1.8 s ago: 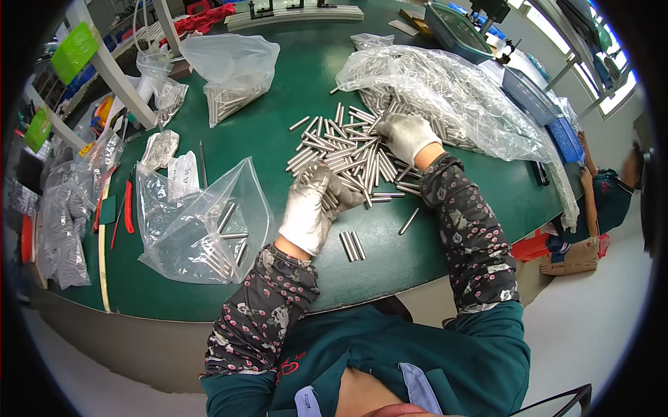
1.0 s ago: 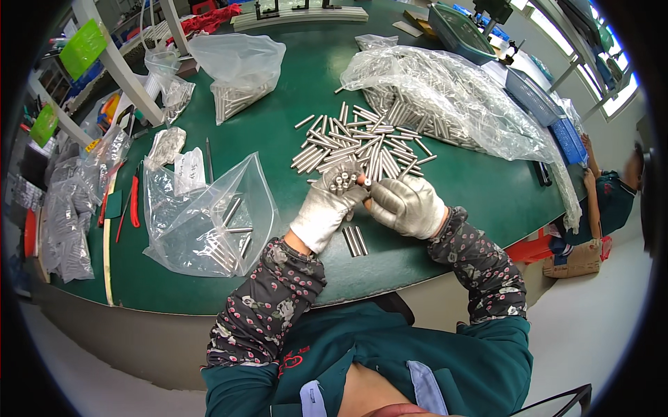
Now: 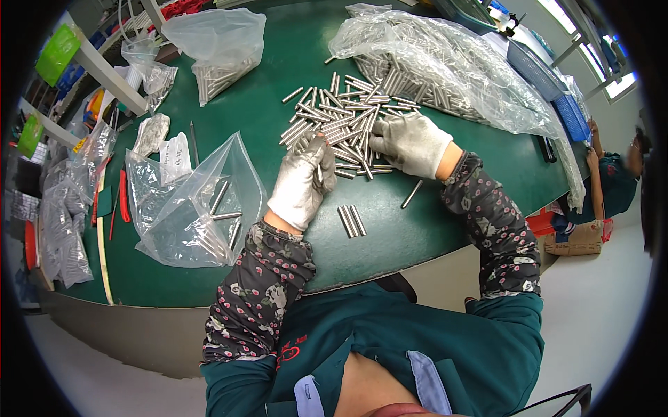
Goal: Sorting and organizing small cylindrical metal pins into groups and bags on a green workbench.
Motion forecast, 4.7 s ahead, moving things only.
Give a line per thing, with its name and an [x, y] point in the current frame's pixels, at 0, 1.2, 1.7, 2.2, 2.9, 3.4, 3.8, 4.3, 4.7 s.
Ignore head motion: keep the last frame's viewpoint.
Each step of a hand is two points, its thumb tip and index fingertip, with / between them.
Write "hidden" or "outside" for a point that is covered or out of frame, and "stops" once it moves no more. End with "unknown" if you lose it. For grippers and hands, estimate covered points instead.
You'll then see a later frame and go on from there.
bunch of metal pins: [316, 164] [321, 164] [321, 161] [319, 160] [320, 160] [306, 156] [307, 156] [305, 154] [313, 152]
left hand: [315, 138]/[325, 142] [329, 142]/[337, 138] [330, 142]/[337, 139] [328, 141]/[334, 139] [334, 150]/[345, 146] [312, 138]/[319, 151] [310, 141]/[313, 143] [311, 139]/[317, 148] [311, 133]/[332, 137]
right hand: [389, 149]/[380, 143] [408, 162]/[401, 157] [408, 162]/[406, 160] [397, 178]/[395, 170] [347, 152]/[343, 135] [387, 164]/[389, 159] [391, 150]/[386, 140] [380, 154]/[372, 143] [332, 157]/[328, 135]

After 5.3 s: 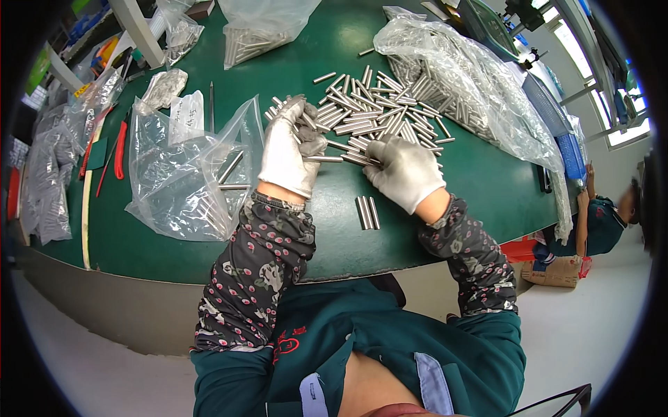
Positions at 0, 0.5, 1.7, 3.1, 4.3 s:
bunch of metal pins: [292, 120] [331, 129] [332, 139] [349, 144] [238, 171]
left hand: [297, 102]/[301, 105] [337, 122]/[346, 131] [342, 133]/[348, 139] [376, 171]/[368, 138] [247, 185]/[245, 163]
right hand: [372, 166]/[375, 159] [394, 149]/[389, 142] [434, 197]/[432, 191] [373, 191]/[364, 168] [266, 172]/[263, 166]

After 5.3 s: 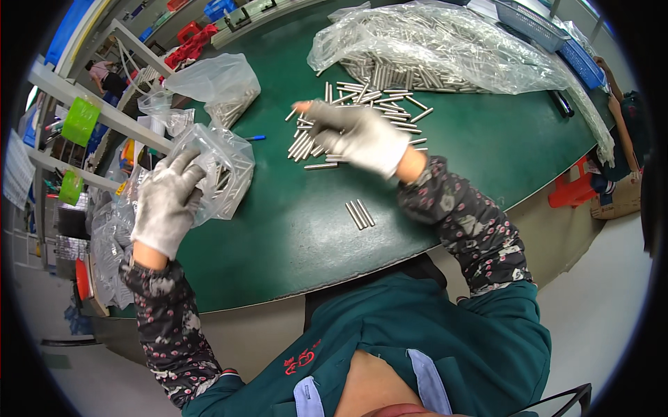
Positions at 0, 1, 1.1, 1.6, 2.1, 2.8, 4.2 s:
clear plastic bag with pins: [214, 172] [239, 185] stops
bunch of metal pins: hidden hidden hidden [406, 161] [406, 161] [405, 165] [336, 158]
left hand: [190, 190]/[198, 173] [393, 162]/[399, 140] [395, 162]/[400, 140] [395, 164]/[402, 151] [400, 164]/[401, 154] [396, 170]/[405, 155] [340, 161]/[345, 158]
right hand: [317, 143]/[299, 109] [431, 85]/[427, 83] [430, 85]/[426, 84] [425, 85]/[420, 83] [419, 86]/[414, 83] [418, 96]/[413, 94] [377, 162]/[375, 153]

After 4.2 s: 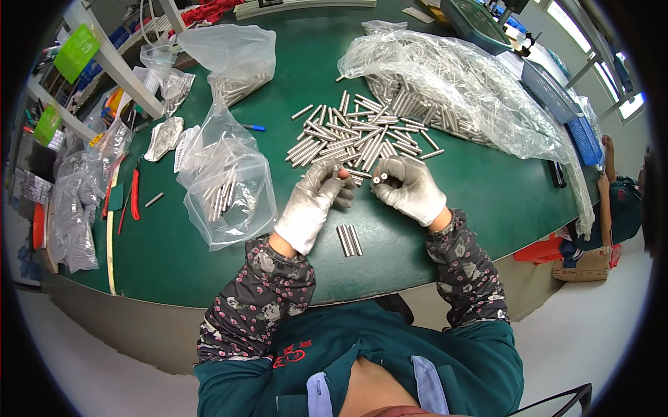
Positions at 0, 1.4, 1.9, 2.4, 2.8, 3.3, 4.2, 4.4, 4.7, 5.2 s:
bunch of metal pins: [337, 175] [308, 169] [332, 179] [331, 172] [320, 183] [312, 171] [290, 164] [300, 174] [321, 193] [302, 178]
left hand: [341, 179]/[345, 177] [317, 160]/[321, 165] [338, 177]/[331, 168] [339, 176]/[337, 172] [319, 165]/[331, 167] [331, 172]/[328, 162] [308, 160]/[306, 155] [315, 178]/[314, 166] [318, 196]/[318, 184] [333, 182]/[326, 170]
right hand: [377, 190]/[377, 179] [372, 185]/[372, 177] [352, 183]/[355, 171] [343, 178]/[345, 165] [342, 184]/[345, 179] [369, 191]/[368, 184] [362, 192]/[361, 189] [351, 178]/[351, 172] [359, 180]/[358, 176] [335, 189]/[334, 179]

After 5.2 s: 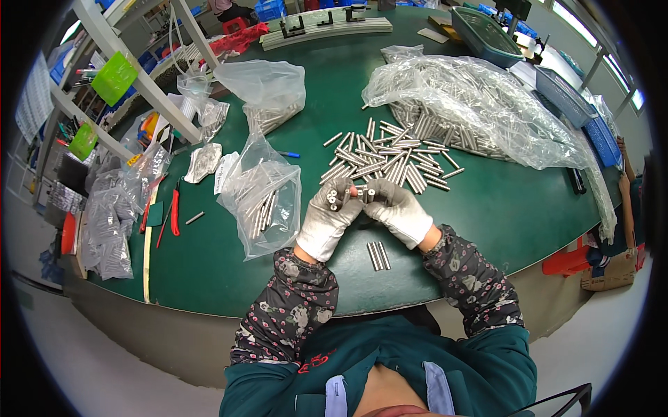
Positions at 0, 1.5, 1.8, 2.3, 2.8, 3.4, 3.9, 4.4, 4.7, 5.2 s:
bunch of metal pins: [334, 198] [309, 180] [336, 193] [340, 192] [327, 179] [321, 192] [341, 197] [326, 195] [317, 205] [272, 206]
left hand: [362, 202]/[356, 191] [322, 175]/[323, 178] [343, 184]/[349, 194] [357, 197]/[350, 177] [338, 181]/[342, 167] [324, 178]/[333, 175] [352, 193]/[352, 186] [357, 198]/[341, 183] [354, 207]/[333, 194] [263, 215]/[263, 200]
right hand: [364, 208]/[363, 199] [379, 195]/[378, 192] [373, 196]/[367, 188] [364, 193]/[362, 179] [367, 162]/[361, 153] [376, 173]/[376, 167] [373, 211]/[360, 196] [368, 209]/[359, 199] [385, 196]/[368, 182] [381, 186]/[382, 183]

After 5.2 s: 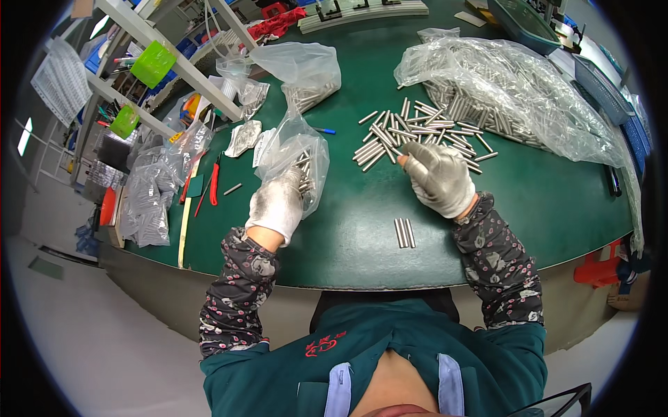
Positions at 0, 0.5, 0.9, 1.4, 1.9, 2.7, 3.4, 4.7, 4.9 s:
bunch of metal pins: hidden [372, 154] [364, 151] [373, 165] [385, 175] [370, 172] [371, 173] [361, 177] [359, 176]
left hand: [295, 190]/[296, 175] [290, 161]/[291, 148] [360, 161]/[348, 147] [366, 175]/[361, 162] [386, 190]/[389, 169] [374, 178]/[387, 171] [378, 181]/[381, 169] [352, 160]/[378, 160] [341, 158]/[369, 159]
right hand: [408, 165]/[408, 161] [439, 150]/[431, 137] [436, 147]/[430, 136] [422, 157]/[411, 143] [388, 185]/[386, 170] [395, 191]/[384, 166] [397, 184]/[396, 161] [405, 157]/[406, 159] [408, 156]/[409, 158]

